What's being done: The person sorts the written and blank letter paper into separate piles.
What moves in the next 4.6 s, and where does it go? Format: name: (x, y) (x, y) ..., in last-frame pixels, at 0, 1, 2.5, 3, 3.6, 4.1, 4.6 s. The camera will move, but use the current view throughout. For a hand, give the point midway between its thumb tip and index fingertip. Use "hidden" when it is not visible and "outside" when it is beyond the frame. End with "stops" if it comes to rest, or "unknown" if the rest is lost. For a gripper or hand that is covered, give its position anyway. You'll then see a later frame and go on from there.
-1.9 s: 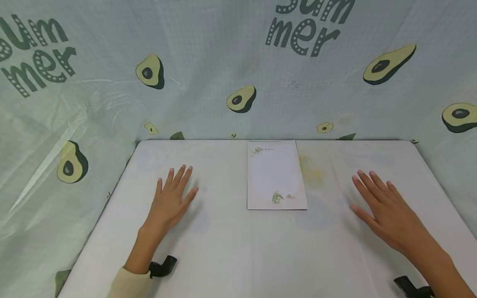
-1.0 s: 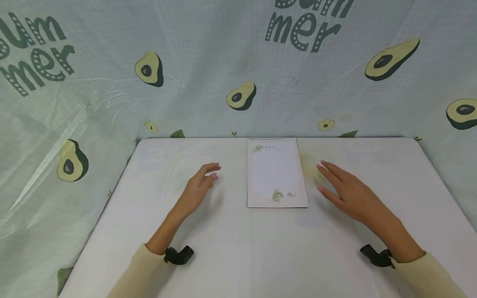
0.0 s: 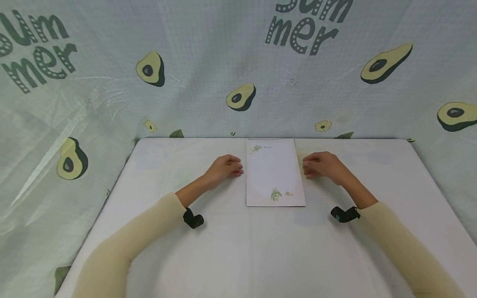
left hand: (237, 164) (245, 165) (244, 161) (245, 163) (243, 163) (246, 165) (250, 165)

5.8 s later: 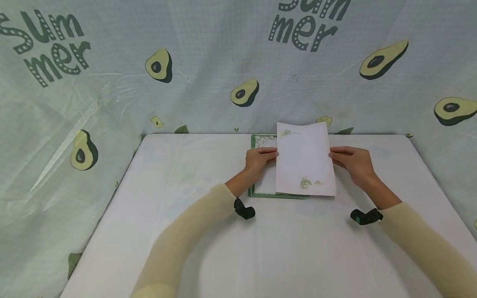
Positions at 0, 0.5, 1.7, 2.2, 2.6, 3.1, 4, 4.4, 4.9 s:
pale pink floral letter paper: (304, 160) (319, 159) (348, 161) (348, 167) stops
left hand: (274, 151) (288, 151) (318, 154) (319, 160) (319, 164) (318, 159) (256, 148) (243, 154) (246, 159)
right hand: (327, 151) (342, 151) (370, 153) (368, 160) (368, 161) (370, 161) (335, 157) (313, 161) (301, 163)

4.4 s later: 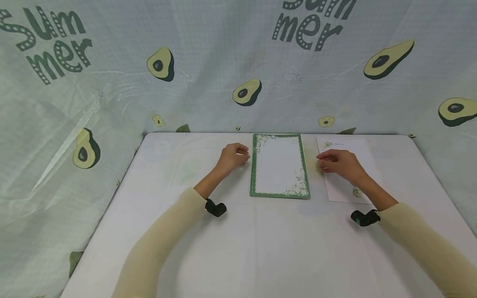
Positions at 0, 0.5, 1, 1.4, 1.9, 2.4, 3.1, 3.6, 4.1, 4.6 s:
green-bordered letter paper: (279, 165) (279, 165) (278, 164) (278, 164) (278, 164) (278, 163) (278, 163) (276, 161) (270, 159) (269, 157)
right hand: (315, 161) (303, 163) (300, 162) (299, 162) (299, 161) (299, 161) (299, 161) (297, 158) (293, 155) (291, 154)

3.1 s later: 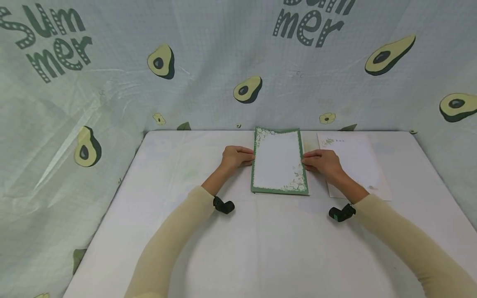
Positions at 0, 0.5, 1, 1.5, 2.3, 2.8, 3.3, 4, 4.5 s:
green-bordered letter paper: (279, 161) (277, 159) (271, 156) (270, 154) (253, 153) (239, 154) (227, 154) (211, 158) (212, 162)
left hand: (251, 154) (248, 153) (242, 150) (242, 151) (226, 151) (212, 152) (200, 153) (184, 155) (186, 159)
right hand: (300, 158) (298, 156) (294, 152) (292, 151) (275, 150) (261, 151) (247, 150) (232, 154) (231, 156)

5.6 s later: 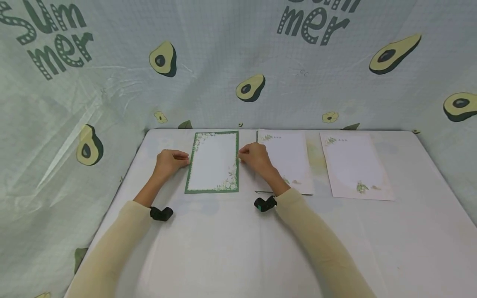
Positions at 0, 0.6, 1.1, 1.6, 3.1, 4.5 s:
left hand: (185, 159) (202, 152) (223, 156) (239, 156) (258, 153) (257, 150)
right hand: (235, 154) (260, 156) (292, 156) (310, 157) (305, 153) (307, 149)

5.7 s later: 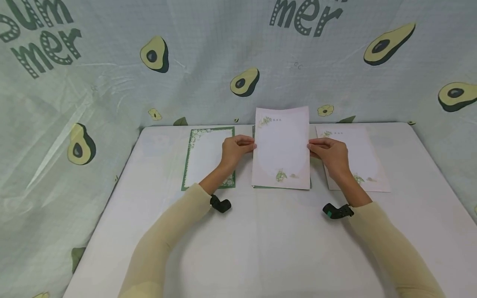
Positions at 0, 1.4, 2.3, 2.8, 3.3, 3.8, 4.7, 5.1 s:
pale pink floral letter paper: (282, 148) (307, 150) (330, 143) (344, 143) (354, 150) (354, 151) (352, 156) (352, 155)
left hand: (252, 143) (277, 146) (299, 139) (312, 140) (322, 145) (323, 147) stops
right hand: (306, 143) (333, 145) (354, 138) (366, 136) (379, 139) (380, 141) (376, 148) (375, 150)

